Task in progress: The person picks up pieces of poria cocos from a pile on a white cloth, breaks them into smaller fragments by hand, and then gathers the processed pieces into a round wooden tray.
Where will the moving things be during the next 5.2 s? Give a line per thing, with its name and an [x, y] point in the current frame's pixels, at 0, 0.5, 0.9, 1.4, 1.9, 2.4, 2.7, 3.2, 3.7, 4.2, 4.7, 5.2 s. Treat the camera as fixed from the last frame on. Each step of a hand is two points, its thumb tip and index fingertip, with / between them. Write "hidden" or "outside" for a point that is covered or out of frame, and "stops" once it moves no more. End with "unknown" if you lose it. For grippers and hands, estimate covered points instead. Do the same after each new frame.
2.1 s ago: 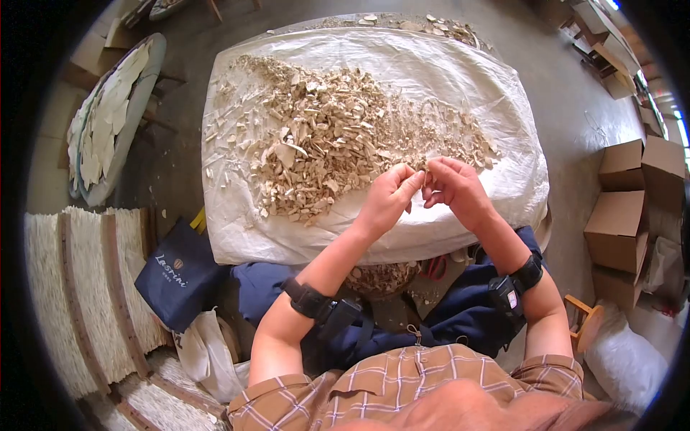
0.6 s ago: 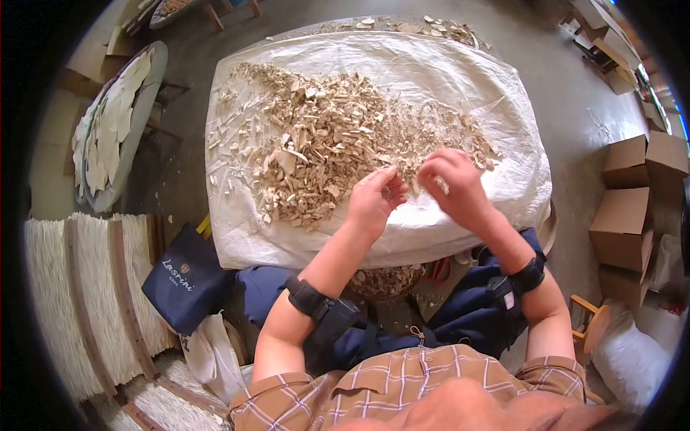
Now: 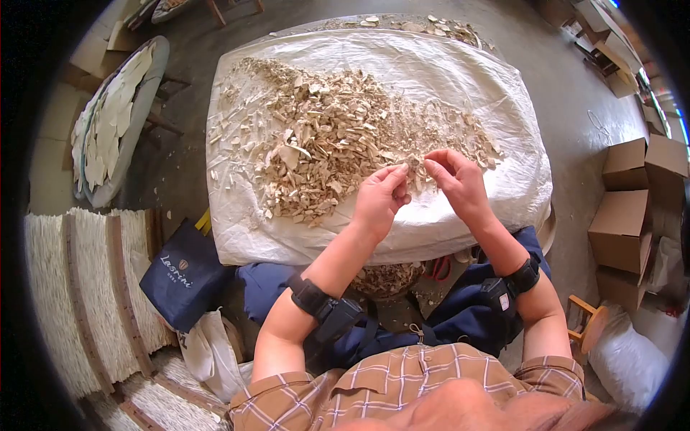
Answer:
poria cocos piece with brown skin: [415, 163] [421, 169] [423, 172] [412, 172] [409, 177] [405, 167] [394, 166] [401, 172] [392, 167] [400, 169] stops
left hand: [400, 168]/[404, 169] [415, 173]/[417, 175] [418, 175]/[419, 177] [407, 171]/[413, 175] [405, 175]/[410, 179] [399, 168]/[408, 172] [391, 168]/[396, 175] [395, 172]/[401, 175] [388, 167]/[393, 172] [394, 170]/[402, 170] [393, 166]/[399, 174] [397, 164]/[401, 178]
right hand: [428, 165]/[429, 162] [429, 168]/[427, 169] [433, 172]/[430, 169] [423, 175]/[423, 170] [418, 180]/[421, 177] [415, 171]/[415, 167] [407, 172]/[404, 167] [409, 176]/[412, 172] [404, 173]/[403, 165] [407, 174]/[410, 172] [409, 176]/[411, 173] [411, 177]/[414, 178]

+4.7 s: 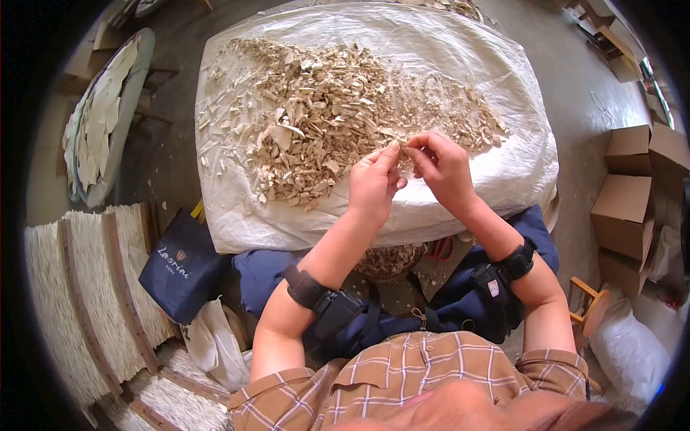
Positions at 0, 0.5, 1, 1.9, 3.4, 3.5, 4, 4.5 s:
poria cocos piece with brown skin: [401, 144] [405, 149] [389, 164] [407, 141] [415, 156] [412, 151] [416, 148] [392, 160]
left hand: [394, 143]/[401, 152] [398, 141]/[403, 156] [387, 144]/[398, 151] [394, 140]/[402, 147] [408, 155]/[410, 181] [400, 147]/[406, 172] [406, 153]/[412, 175] [388, 161]/[392, 180]
right hand: [412, 154]/[413, 150] [413, 155]/[416, 156] [406, 163]/[402, 161] [416, 151]/[413, 149] [426, 159]/[427, 159] [430, 145]/[428, 145] [424, 143]/[418, 141] [481, 118]/[482, 106]

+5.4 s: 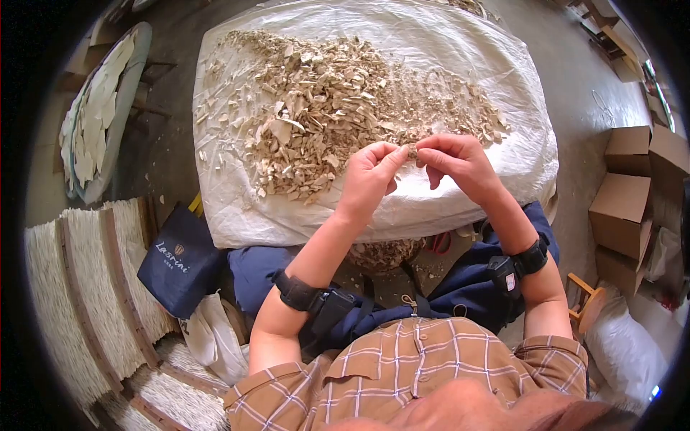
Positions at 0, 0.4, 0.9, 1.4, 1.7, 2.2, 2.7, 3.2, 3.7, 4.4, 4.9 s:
poria cocos piece with brown skin: [412, 152] [409, 156] [402, 159] [394, 156] [394, 155] [401, 150] [395, 154] [401, 152] [415, 159] [434, 173] [431, 169]
left hand: [402, 145]/[405, 160] [405, 152]/[410, 168] [399, 164]/[402, 183] [391, 161]/[392, 178] [390, 161]/[394, 174] [400, 155]/[411, 164] [392, 161]/[397, 173] [392, 158]/[394, 169] [410, 160]/[408, 175] [430, 177]/[430, 186] [425, 172]/[424, 183]
right hand: [423, 153]/[415, 156] [414, 154]/[410, 157] [410, 162]/[410, 163] [402, 160]/[403, 161] [403, 156]/[401, 160] [410, 150]/[406, 153] [403, 156]/[401, 161] [413, 143]/[408, 156] [425, 165]/[421, 156] [447, 177]/[441, 174] [440, 175]/[438, 171]

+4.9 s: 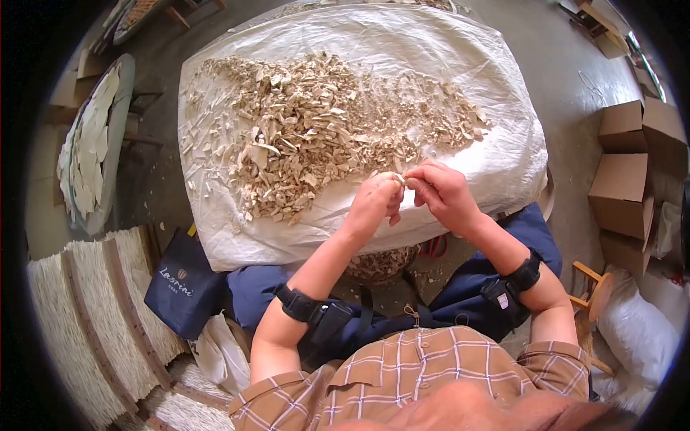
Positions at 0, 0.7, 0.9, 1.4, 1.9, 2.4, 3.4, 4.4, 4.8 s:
handful of small poria fragments: hidden hidden hidden hidden hidden hidden hidden [369, 186] [345, 187]
left hand: [396, 184]/[396, 194] [389, 182]/[392, 194] [389, 179]/[388, 191] [400, 174]/[397, 195] [398, 183]/[397, 195] [398, 179]/[401, 188] [401, 173]/[408, 187] [353, 168]/[385, 161] [335, 169]/[353, 159]
right hand: [411, 184]/[409, 181] [407, 183]/[403, 181] [407, 181]/[402, 181] [413, 180]/[410, 177] [410, 184]/[408, 178] [409, 178]/[406, 178] [413, 168]/[405, 169] [466, 125]/[458, 119] [409, 168]/[403, 158]

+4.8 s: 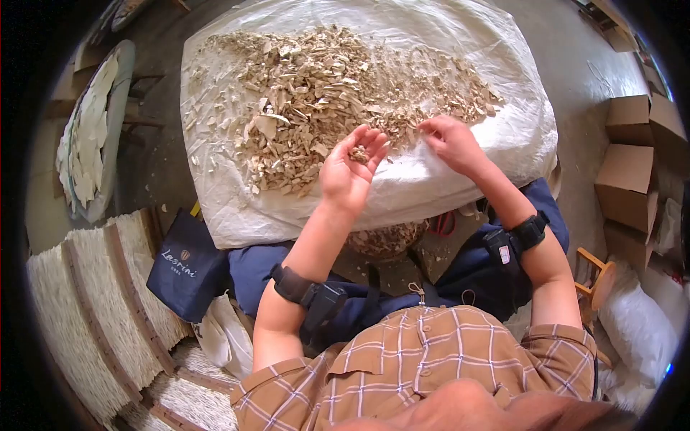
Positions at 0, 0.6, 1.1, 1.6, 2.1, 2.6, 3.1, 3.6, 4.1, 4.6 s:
handful of small poria fragments: [359, 155] [385, 119] [441, 107] [573, 178] [551, 195] [551, 195] hidden hidden hidden hidden
left hand: [349, 137]/[367, 128] [376, 101]/[399, 93] [463, 103]/[477, 47] [337, 128]/[373, 110] [331, 172]/[365, 155] [361, 158]/[395, 148] [340, 135]/[373, 122] [324, 139]/[355, 126] [309, 121]/[342, 111] [305, 120]/[335, 113]
right hand: [424, 139]/[417, 129] [420, 90]/[403, 89] [450, 75]/[427, 65] [578, 168]/[575, 159] [572, 202]/[555, 204] [636, 229]/[636, 224] [637, 124]/[625, 110] [471, 121]/[462, 108] [456, 105]/[446, 103] [449, 88]/[448, 88]

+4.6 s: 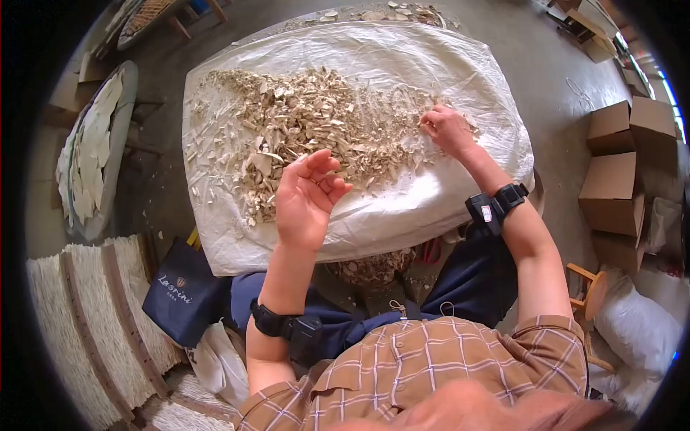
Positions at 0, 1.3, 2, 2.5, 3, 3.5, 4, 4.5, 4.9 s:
left hand: [297, 161]/[323, 155] [322, 156]/[344, 152] [303, 148]/[326, 142] [302, 148]/[326, 143] [305, 149]/[327, 143] [307, 148]/[330, 143] [310, 146]/[333, 141] [313, 148]/[334, 143] [315, 146]/[338, 142]
right hand: [426, 124]/[426, 124] [439, 108]/[436, 111] [410, 226]/[403, 230] [408, 242]/[397, 240] [463, 139]/[461, 138] [451, 141]/[451, 142] [423, 200]/[423, 199] [449, 158]/[442, 156] [452, 148]/[446, 142]

